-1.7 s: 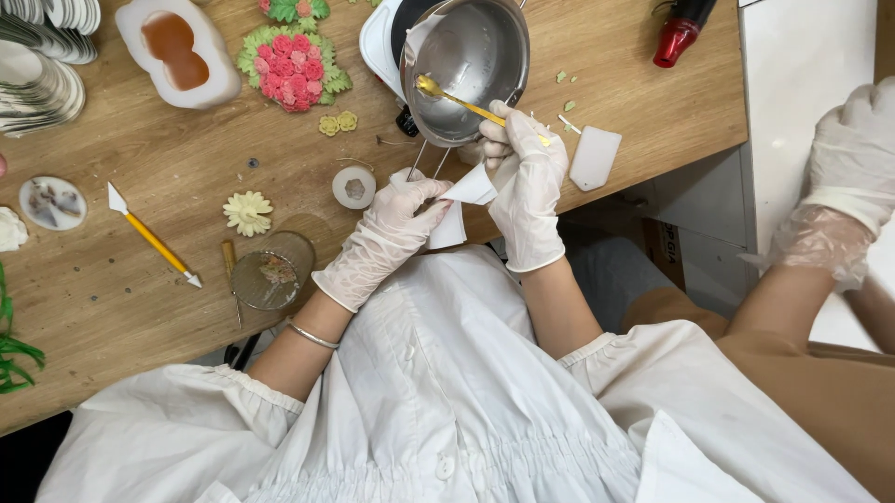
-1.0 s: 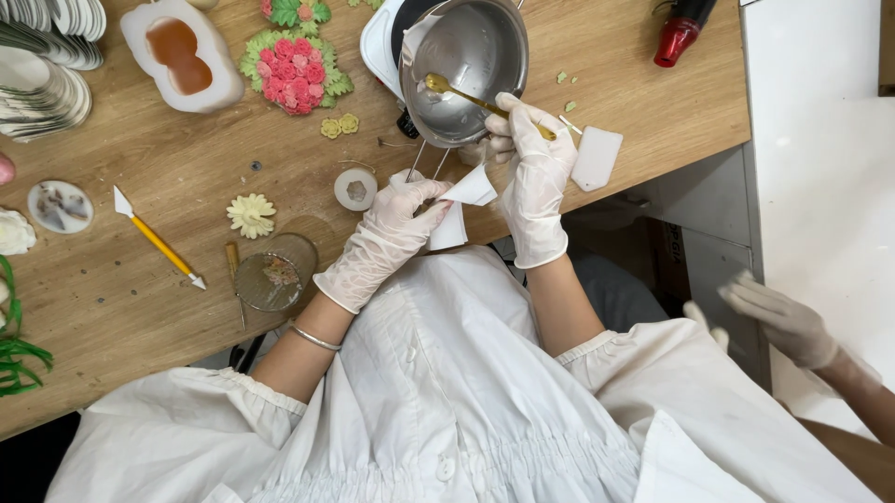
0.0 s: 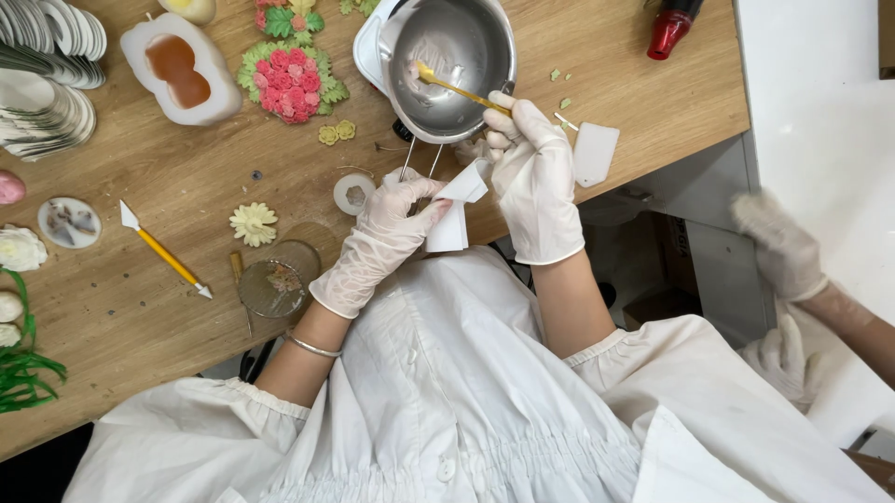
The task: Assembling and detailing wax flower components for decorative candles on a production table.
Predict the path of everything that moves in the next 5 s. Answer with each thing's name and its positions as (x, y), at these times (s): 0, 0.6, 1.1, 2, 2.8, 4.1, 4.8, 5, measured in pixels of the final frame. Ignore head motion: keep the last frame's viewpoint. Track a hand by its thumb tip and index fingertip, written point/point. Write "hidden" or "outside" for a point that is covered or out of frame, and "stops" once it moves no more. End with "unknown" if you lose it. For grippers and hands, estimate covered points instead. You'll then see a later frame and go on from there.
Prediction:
gold spoon: (475, 98) (473, 139) (331, 251) (458, 89) stops
white paper tissue: (454, 204) (335, 143) (214, 200) (186, 274) (497, 205) (440, 160) (458, 167) (458, 167)
steel melting pot with wire handle: (450, 67) (427, 57) stops
left hand: (445, 203)/(441, 189) (312, 173)/(338, 156) (204, 226)/(209, 200) (89, 300)/(131, 262) (495, 191)/(492, 163) (512, 176)/(522, 153) (531, 116)/(530, 111) (566, 99)/(556, 91)
right hand: (526, 103)/(499, 95) (531, 138)/(500, 128) (309, 280)/(293, 254) (490, 92)/(472, 78) (532, 184)/(516, 165) (537, 75)/(550, 61) (632, 97)/(619, 76) (606, 121)/(582, 118)

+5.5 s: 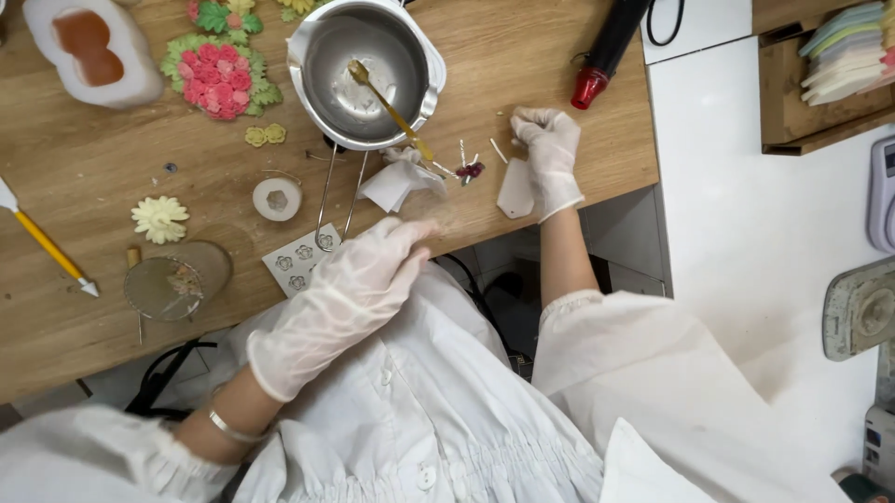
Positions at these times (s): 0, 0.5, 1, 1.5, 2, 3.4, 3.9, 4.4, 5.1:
small glass cup with wax scraps: (168, 286) (168, 286) (168, 286) (171, 305) (14, 421) outside outside (91, 489) (101, 479)
yellow sculpting tool with white tips: (46, 243) (46, 243) (46, 243) (46, 243) (46, 243) (37, 264) (27, 294) (19, 367) (113, 483)
left hand: (422, 255)/(431, 228) (240, 337)/(238, 313) (208, 377)/(59, 315) (222, 323)/(131, 265) (97, 408)/outside outside outside (134, 480)/(72, 476) (140, 472)/(83, 467)
right hand: (515, 117)/(518, 113) (494, 114)/(500, 114) (223, 304)/(217, 293) (166, 326)/(150, 319) (184, 280)/(168, 228) (43, 275)/(70, 258) (35, 284)/(12, 284) (39, 360)/(16, 361) (148, 467)/(126, 469)

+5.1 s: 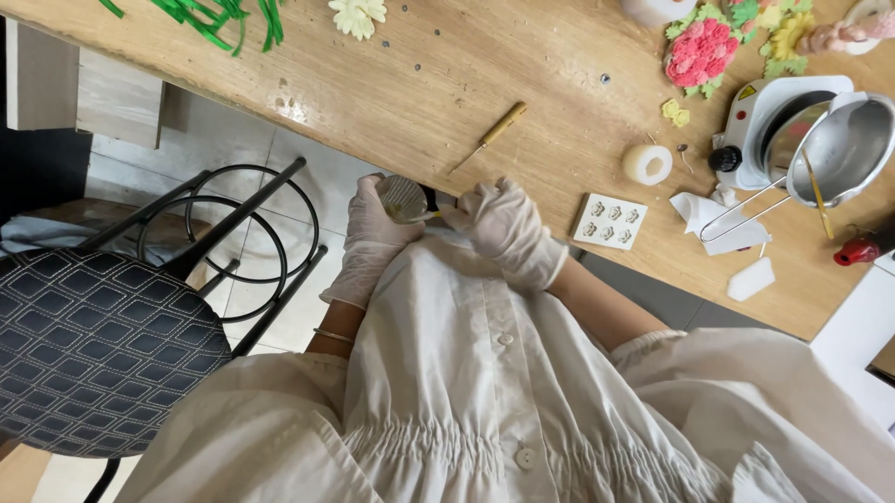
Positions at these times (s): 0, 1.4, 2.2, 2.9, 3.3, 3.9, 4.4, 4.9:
small glass cup with wax scraps: (401, 200) (414, 203) (422, 204) (420, 180) (420, 179) (384, 140) (349, 138) (357, 145)
yellow sculpting tool with white tips: (441, 214) (451, 203) (648, 77) (619, 30) outside (588, 77) (589, 28) outside
left hand: (424, 221)/(378, 177) (439, 223)/(397, 179) (445, 230)/(409, 179) (449, 209)/(405, 143) (449, 210)/(407, 141) (410, 180)/(379, 98) (369, 180)/(350, 93) (371, 185)/(361, 94)
right hand: (463, 225)/(448, 211) (459, 204)/(449, 196) (637, 82)/(650, 73) (599, 47)/(613, 45) outside (592, 89)/(593, 89) (612, 24)/(610, 29) outside

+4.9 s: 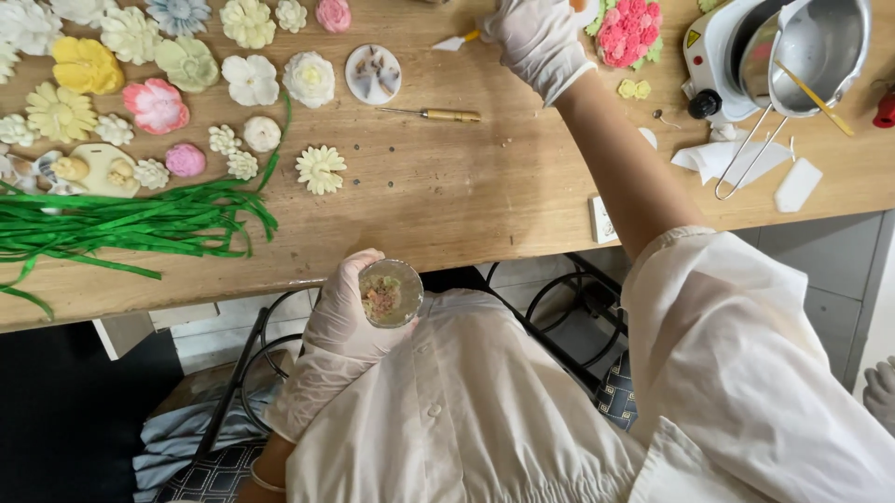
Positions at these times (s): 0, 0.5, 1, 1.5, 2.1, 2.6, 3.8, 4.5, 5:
small glass cup with wax scraps: (387, 293) (385, 289) (386, 293) (387, 293) (387, 292) (458, 300) (517, 258) (521, 257) (526, 256)
yellow sculpting tool with white tips: (477, 34) (502, 61) (381, 141) (477, 66) (497, 133) (541, 132) (603, 116) (558, 168) (583, 248)
wooden-handled awl: (438, 113) (438, 113) (343, 132) (354, 124) stops
left hand: (414, 317)/(371, 253) (414, 314)/(370, 253) (411, 318)/(370, 255) (412, 320)/(371, 255) (414, 318)/(373, 252) (478, 329)/(446, 264) (541, 278)/(502, 239) (546, 279)/(502, 236) (549, 280)/(508, 238)
right hand: (486, 13)/(499, 18) (499, 76)/(500, 74) (362, 152)/(381, 133) (492, 52)/(485, 52) (506, 120)/(498, 124) (555, 140)/(551, 134) (610, 116)/(615, 121) (564, 164)/(557, 164) (584, 253)/(568, 251)

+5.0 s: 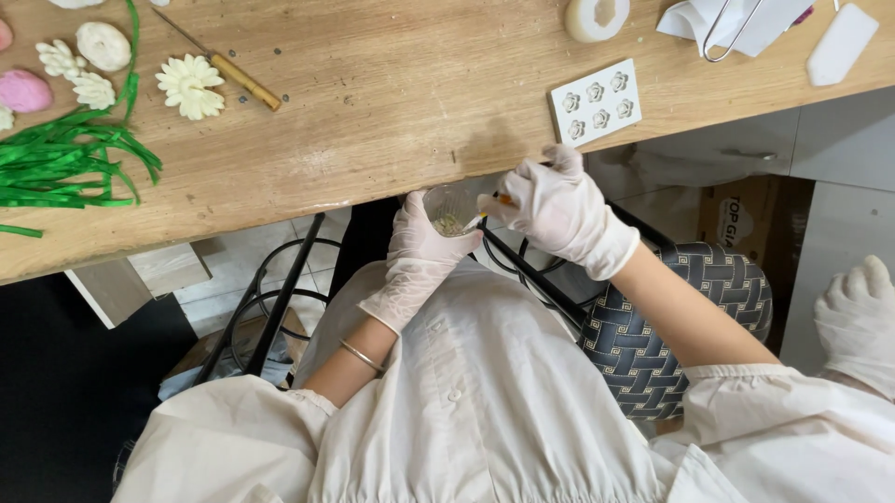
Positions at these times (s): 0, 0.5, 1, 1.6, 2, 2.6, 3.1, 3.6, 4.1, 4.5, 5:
small glass cup with wax scraps: (452, 208) (486, 197) (493, 191) (490, 190) (491, 194) (487, 195) (483, 198) (491, 197) stops
yellow sculpting tool with white tips: (503, 200) (566, 79) (560, 187) (595, 112) (461, 88) outside outside outside outside outside outside
rectangular six-flower silicone mold: (596, 103) (596, 103) (596, 103) (626, 48) (479, 0) outside stops
small round silicone mold: (597, 15) (597, 15) (597, 15) (597, 15) (597, 15) outside outside stops
left hand: (479, 235)/(431, 187) (516, 224)/(468, 172) (523, 214)/(475, 163) (515, 217)/(479, 165) (515, 220)/(476, 167) (509, 222)/(478, 164) (500, 217)/(474, 168) (509, 228)/(483, 167) stops
right hand: (505, 206)/(485, 204) (570, 83)/(568, 71) (566, 188)/(542, 189) (587, 121)/(611, 44) (449, 101)/(497, 39) outside outside outside outside outside outside

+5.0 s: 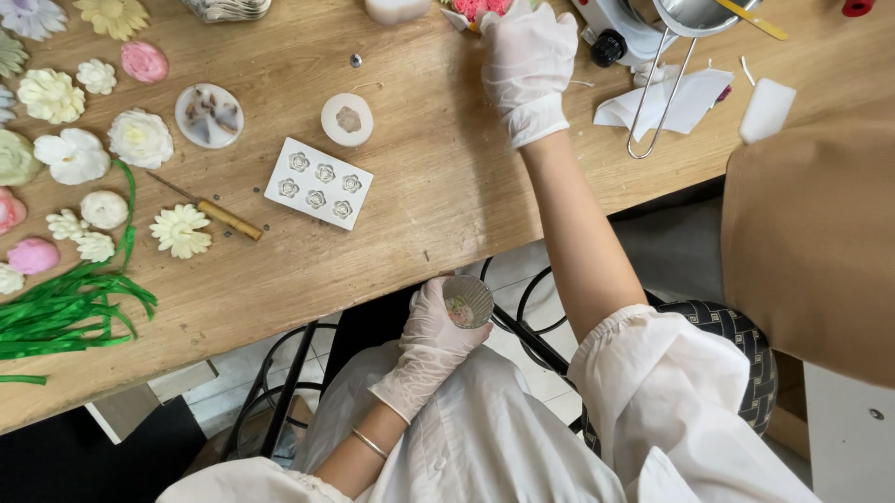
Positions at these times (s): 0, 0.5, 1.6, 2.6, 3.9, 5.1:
small glass cup with wax scraps: (466, 302) (465, 300) (472, 303) (478, 305) (483, 296) (480, 290)
yellow sculpting tool with white tips: (477, 29) (457, 24) (540, 97) (515, 156) (596, 190) (536, 267)
left hand: (489, 326)/(450, 275) (490, 324)/(451, 276) (494, 328)/(454, 275) (502, 330)/(461, 278) (516, 312)/(457, 273) (513, 309)/(457, 271)
right hand: (498, 27)/(493, 24) (470, 14)/(456, 15) (567, 109)/(544, 90) (538, 151)/(526, 150) (609, 196)/(602, 185) (545, 271)/(512, 274)

